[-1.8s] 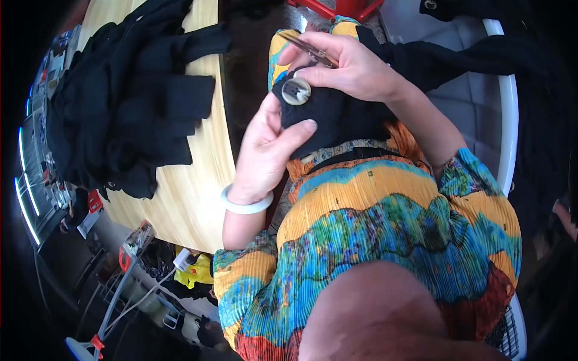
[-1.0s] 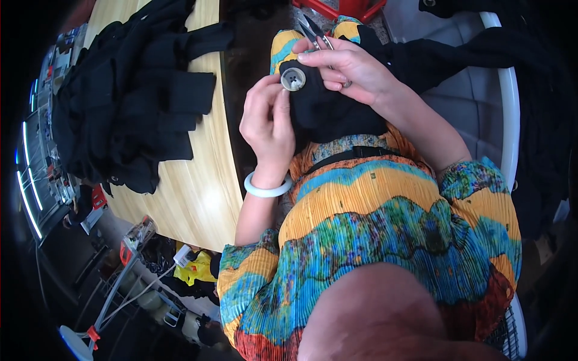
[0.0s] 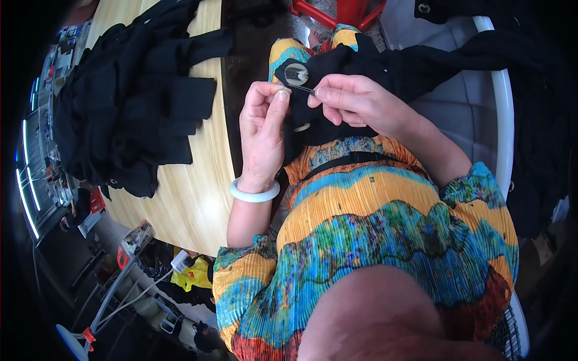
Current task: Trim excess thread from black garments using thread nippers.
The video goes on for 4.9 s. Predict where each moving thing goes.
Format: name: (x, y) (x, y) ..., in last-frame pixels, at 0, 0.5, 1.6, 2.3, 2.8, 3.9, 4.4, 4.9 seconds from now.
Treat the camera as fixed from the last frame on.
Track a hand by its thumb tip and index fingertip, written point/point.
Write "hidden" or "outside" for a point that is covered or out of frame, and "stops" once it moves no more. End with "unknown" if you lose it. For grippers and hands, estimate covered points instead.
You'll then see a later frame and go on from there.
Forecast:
thread nippers: hidden hidden (313, 56) (317, 47) (301, 90) (298, 86) hidden hidden
black buttoned cardigan: (363, 70) (349, 109) (354, 109) (346, 106) (376, 75) (372, 79) (365, 79) (365, 79)
left hand: (283, 93)/(285, 90) (266, 95)/(269, 94) (253, 75)/(266, 73) (276, 111)/(259, 82) (274, 106)/(257, 77) (267, 96)/(266, 92) (269, 98)/(269, 98) (274, 102)/(276, 101)
right hand: (319, 90)/(313, 107) (332, 58)/(314, 70) (304, 70)/(301, 47) (316, 59)/(322, 41) (306, 100)/(303, 79) (303, 96)/(300, 84) (302, 104)/(297, 109) (303, 104)/(298, 110)

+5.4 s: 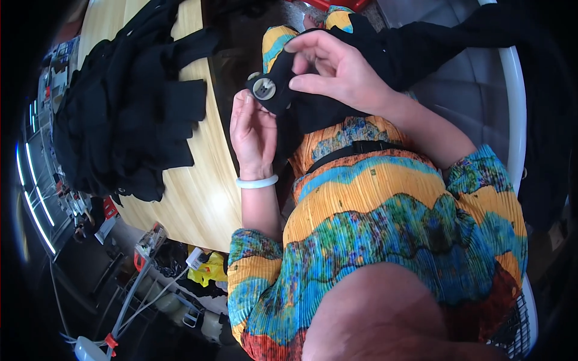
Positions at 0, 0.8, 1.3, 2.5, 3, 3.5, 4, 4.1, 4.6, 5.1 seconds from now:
thread nippers: hidden (320, 21) (303, 36) (300, 86) (297, 93) (298, 85) (294, 83) (295, 83) (295, 76) (292, 88)
black buttoned cardigan: (370, 65) (339, 91) (341, 92) (375, 56) (377, 56) (379, 56) (377, 56) (378, 56) (379, 54) (371, 59)
left hand: (245, 93)/(250, 92) (251, 112)/(253, 83) (251, 87)/(262, 71) (250, 110)/(257, 90) unknown
right hand: (298, 84)/(287, 53) (298, 42)/(292, 25) (292, 58)/(282, 39) (303, 99)/(294, 74) (299, 101)/(292, 83) (297, 100)/(285, 64) (295, 96)/(294, 76) (297, 96)/(296, 76) (295, 90)/(295, 74) (289, 100)/(288, 81)

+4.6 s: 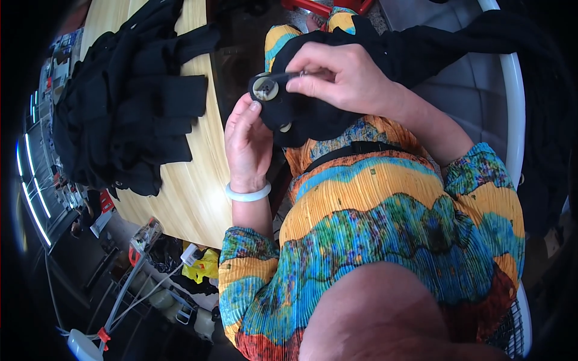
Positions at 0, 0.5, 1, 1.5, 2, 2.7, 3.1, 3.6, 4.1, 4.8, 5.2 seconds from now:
thread nippers: (295, 75) (292, 87) (298, 83) (316, 73) (299, 104) (310, 60) (311, 51) (279, 48) (281, 35) (315, 117) (303, 110)
black buttoned cardigan: (379, 56) (371, 61) (372, 59) (378, 59) (359, 66) (381, 59) (380, 59) (366, 63) (341, 97) (354, 67) (355, 66)
left hand: (252, 101)/(261, 86) (254, 98)/(261, 83) (262, 91)/(279, 81) (246, 101)/(264, 75) (241, 112)/(255, 80) (246, 107)/(261, 75) (251, 95)/(267, 73) (247, 71)/(263, 61) (234, 106)/(266, 87) (250, 109)/(260, 79) (249, 114)/(253, 82)
right hand: (295, 89)/(296, 73) (289, 99)/(289, 80) (292, 92)/(293, 81) (305, 90)/(303, 68) (295, 120)/(294, 104) (301, 79)/(300, 57) (294, 63)/(291, 46) (276, 75)/(273, 48) (268, 47)/(270, 33) (309, 133)/(306, 104) (299, 125)/(302, 104)

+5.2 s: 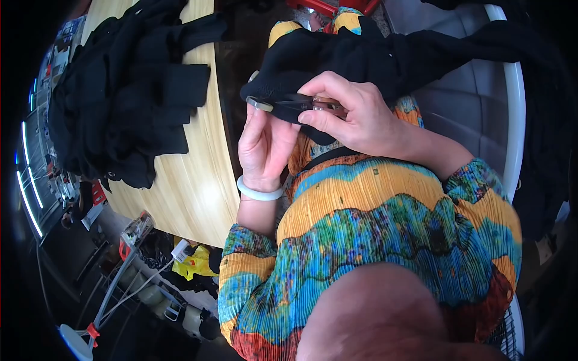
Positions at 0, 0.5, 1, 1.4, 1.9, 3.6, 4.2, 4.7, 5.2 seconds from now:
thread nippers: (310, 103) (307, 99) (304, 98) (315, 73) (306, 90) (331, 68) (320, 75) (306, 95) (308, 88)
black buttoned cardigan: (363, 63) (363, 61) (364, 61) (386, 57) (385, 54) (390, 56) (387, 55) (373, 57) (375, 55)
left hand: (253, 105)/(258, 73) (256, 102)/(259, 71) (263, 103)/(265, 72) (254, 99)/(268, 71) (254, 103)/(276, 76) (266, 107)/(269, 75) (276, 110)/(272, 80) (271, 107)/(261, 77) (268, 108)/(261, 78)
right hand: (305, 119)/(309, 98) (301, 113)/(307, 93) (299, 110)/(304, 91) (302, 92)/(303, 58) (307, 100)/(305, 81) (315, 77)/(314, 44) (306, 93)/(308, 67) (308, 109)/(306, 91) (305, 106)/(307, 85)

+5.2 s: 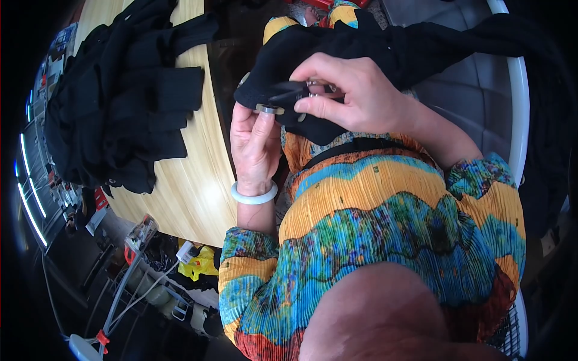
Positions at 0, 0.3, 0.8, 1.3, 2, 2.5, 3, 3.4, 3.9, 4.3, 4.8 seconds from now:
thread nippers: (305, 88) (307, 81) (297, 112) (259, 159) (298, 35) (280, 13) (327, 53) (319, 68) (309, 77) (286, 107) (253, 56)
black buttoned cardigan: (375, 51) (380, 52) (368, 61) (360, 66) (352, 88) (343, 81) (349, 98) (383, 59) (377, 57) (368, 57) (387, 54)
left hand: (264, 110)/(256, 79) (267, 109)/(258, 80) (272, 58)/(275, 61) (287, 32)/(285, 37) (248, 50)/(264, 46) (262, 117)/(266, 79) (289, 116)/(273, 79) (279, 114)/(281, 91) (309, 118)/(304, 111) (315, 122)/(311, 109) (301, 119)/(297, 105)
right hand: (303, 107)/(304, 85) (304, 93)/(304, 78) (283, 127)/(261, 111) (267, 142)/(255, 142) (285, 57)/(280, 36) (265, 41)/(261, 26) (303, 72)/(291, 53) (307, 93)/(288, 67) (299, 102)/(277, 77) (290, 115)/(287, 103) (236, 81)/(230, 53)

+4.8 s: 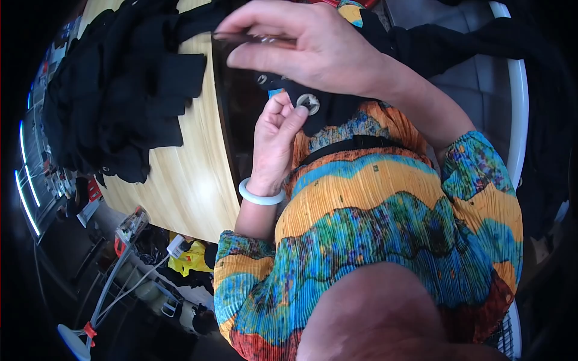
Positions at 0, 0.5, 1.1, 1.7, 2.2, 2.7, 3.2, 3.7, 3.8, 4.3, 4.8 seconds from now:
thread nippers: (260, 40) (347, 55) (321, 50) (324, 100) (313, 88) (311, 95) (322, 41) (316, 35) (311, 38) (334, 72) (321, 76)
black buttoned cardigan: (390, 51) (330, 96) (337, 95) (349, 52) (363, 53) (351, 53) (346, 93) (346, 89) (343, 90) (358, 47) (376, 54)
left hand: (301, 110)/(299, 96) (248, 121)/(263, 81) (255, 106)/(261, 75) (249, 138)/(252, 84) (235, 124)/(256, 78) (212, 130)/(244, 79) (252, 90)/(281, 77) (268, 112)/(282, 95) (271, 111)/(282, 97) (267, 98)/(273, 83) (273, 96)/(283, 74)
right hand: (241, 62)/(238, 36) (315, 77)/(306, 46) (301, 69)/(300, 54) (314, 119)/(305, 82) (308, 105)/(287, 66) (301, 113)/(289, 85) (309, 56)/(300, 37) (303, 54)/(296, 38) (302, 55)/(295, 40) (316, 90)/(304, 60) (311, 88)/(296, 66)

